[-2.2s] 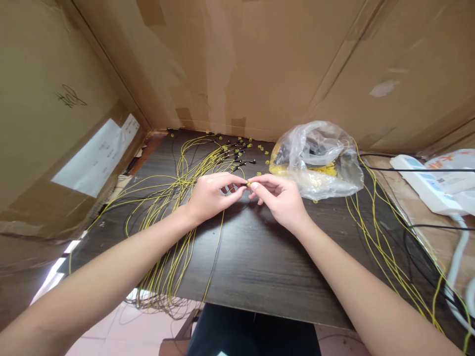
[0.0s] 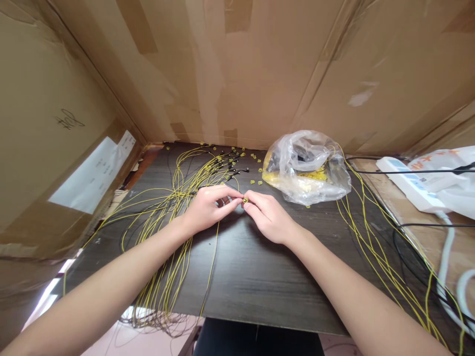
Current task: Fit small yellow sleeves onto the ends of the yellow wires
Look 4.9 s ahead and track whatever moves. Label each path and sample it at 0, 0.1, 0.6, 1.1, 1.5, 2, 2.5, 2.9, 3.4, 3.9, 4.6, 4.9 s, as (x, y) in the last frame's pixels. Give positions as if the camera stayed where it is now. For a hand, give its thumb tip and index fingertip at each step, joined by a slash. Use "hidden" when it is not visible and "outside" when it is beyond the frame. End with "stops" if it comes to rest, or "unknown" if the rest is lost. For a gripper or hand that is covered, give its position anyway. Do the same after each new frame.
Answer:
yellow wire with black tip: (217, 237) (216, 237) (217, 238) (217, 237) (217, 237) (218, 237) (217, 236) (217, 235) (221, 235) (232, 237) stops
right hand: (244, 202)/(251, 213) (244, 203)/(250, 212) (243, 204)/(245, 209) (245, 204)/(244, 208) (244, 204)/(244, 209) (246, 203)/(243, 207) (242, 201)/(239, 202) (242, 201)/(240, 204) (242, 198)/(240, 198) (244, 197)/(241, 202) (243, 198)/(244, 209) (244, 196)/(247, 210)

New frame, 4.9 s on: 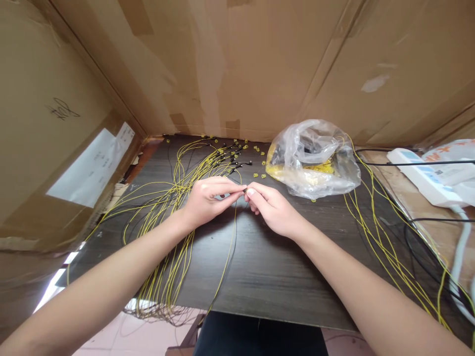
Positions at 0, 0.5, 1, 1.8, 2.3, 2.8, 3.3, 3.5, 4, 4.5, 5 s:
yellow wire with black tip: (236, 229) (240, 230) (238, 229) (238, 230) (239, 230) (238, 230) (238, 231) (238, 231) (240, 230) (240, 233) (216, 220)
left hand: (240, 192)/(248, 190) (244, 192)/(245, 191) (245, 190)/(245, 188) (243, 189)/(243, 187) (244, 190)/(245, 189) (241, 192)/(244, 191) (242, 194)/(246, 192) (242, 194)/(247, 192) (243, 192)/(246, 190) (243, 194)/(247, 191) (236, 181)/(242, 183)
right hand: (247, 189)/(250, 204) (247, 192)/(247, 199) (249, 192)/(247, 192) (247, 191)/(245, 193) (246, 192)/(244, 193) (246, 193)/(242, 194) (246, 192)/(244, 201) (247, 190)/(250, 205) (247, 192)/(249, 201) (248, 190)/(253, 205) (282, 155)/(272, 160)

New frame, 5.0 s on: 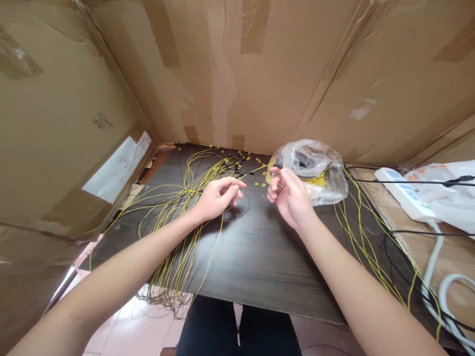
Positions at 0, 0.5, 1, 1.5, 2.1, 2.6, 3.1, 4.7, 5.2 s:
yellow wire with black tip: (222, 220) (278, 149) (440, 282) hidden hidden hidden (199, 214) (427, 18) (341, 110)
left hand: (240, 187)/(245, 189) (241, 174)/(240, 186) outside (286, 214)/(284, 217) (226, 184)/(230, 179) (227, 188)/(228, 186) (224, 155)/(224, 156) (243, 189)/(233, 156) (288, 205)/(301, 212)
right hand: (279, 169)/(271, 171) (426, 128)/(412, 131) (392, 113)/(386, 117) (347, 126)/(336, 134) (250, 178)/(247, 181) (263, 188)/(259, 189) (248, 194)/(245, 191) outside/(422, 25) outside

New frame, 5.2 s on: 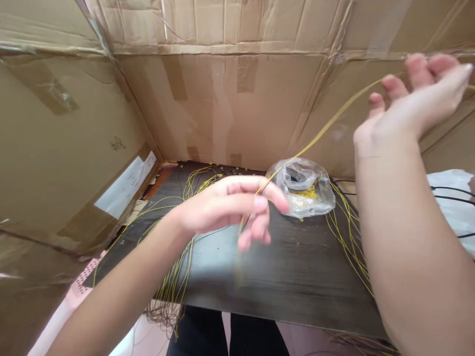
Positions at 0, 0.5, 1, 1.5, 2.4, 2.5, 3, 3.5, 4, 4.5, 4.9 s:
yellow wire with black tip: (315, 139) (252, 241) (236, 267) (224, 272) (231, 274) (230, 274) (230, 274) (229, 274) stops
left hand: (280, 208)/(291, 215) (247, 186)/(246, 191) (253, 200)/(255, 199) (247, 194)/(248, 191) (247, 202)/(249, 199) (247, 202)/(249, 199) (247, 203)/(248, 198) (248, 205)/(248, 202) stops
right hand: (442, 81)/(420, 70) (271, 174)/(277, 188) (243, 213)/(244, 222) (249, 210)/(243, 210) (252, 200)/(251, 191) (252, 201)/(251, 192) (252, 202)/(250, 200) (252, 200)/(252, 199) (250, 199)/(251, 198) (248, 199)/(249, 201) (249, 204)/(248, 201)

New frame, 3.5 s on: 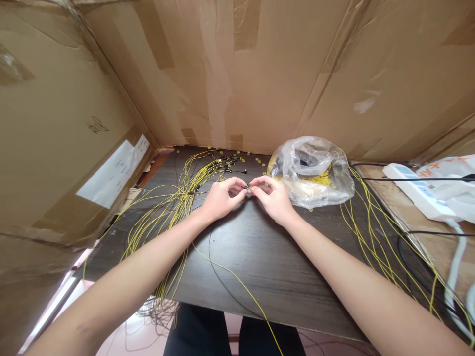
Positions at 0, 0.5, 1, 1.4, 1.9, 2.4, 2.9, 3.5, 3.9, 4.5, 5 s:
right hand: (251, 188)/(252, 186) (250, 187)/(251, 185) (247, 186)/(248, 189) (249, 193)/(247, 189) (249, 191)/(248, 189) (247, 191)/(246, 190) (247, 190)/(247, 194) (249, 188)/(248, 193) (249, 187)/(249, 196) (248, 187)/(247, 193) (247, 189)/(245, 190)

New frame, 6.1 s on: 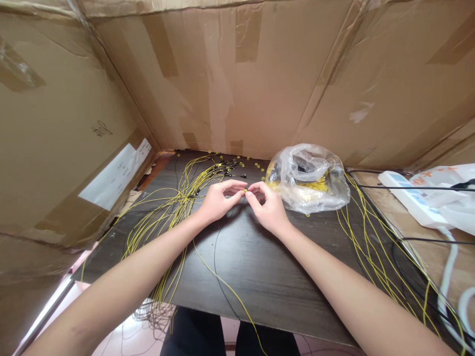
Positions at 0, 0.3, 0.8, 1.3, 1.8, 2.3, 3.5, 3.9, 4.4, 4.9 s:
right hand: (246, 193)/(247, 194) (247, 194)/(247, 193) (246, 197)/(246, 194) (247, 198)/(244, 191) (246, 199)/(241, 192) (245, 200)/(241, 193) (246, 199)/(239, 192) (246, 199)/(240, 193) (247, 201)/(235, 203) (247, 201)/(238, 198)

